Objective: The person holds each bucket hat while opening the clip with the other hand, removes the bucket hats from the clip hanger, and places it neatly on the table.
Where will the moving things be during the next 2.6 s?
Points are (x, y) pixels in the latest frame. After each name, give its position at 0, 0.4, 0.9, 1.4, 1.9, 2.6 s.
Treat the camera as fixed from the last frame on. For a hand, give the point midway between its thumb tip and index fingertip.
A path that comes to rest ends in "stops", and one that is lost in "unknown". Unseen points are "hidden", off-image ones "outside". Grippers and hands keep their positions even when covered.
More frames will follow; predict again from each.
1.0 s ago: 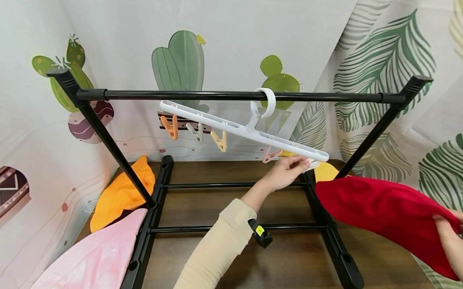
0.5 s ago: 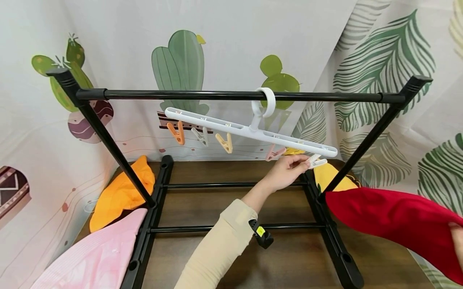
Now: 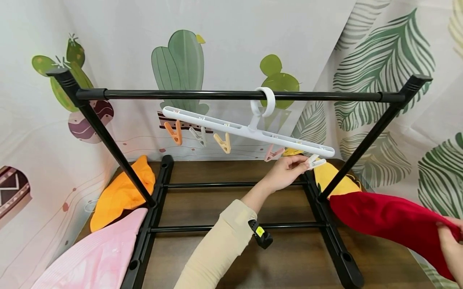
red bucket hat: hidden (391, 224) (384, 230) (376, 242) (363, 237) hidden
white clip hanger with colored clips: (252, 132) (262, 134) stops
left hand: (312, 163) (314, 166) (305, 170) (294, 177) (282, 178) unknown

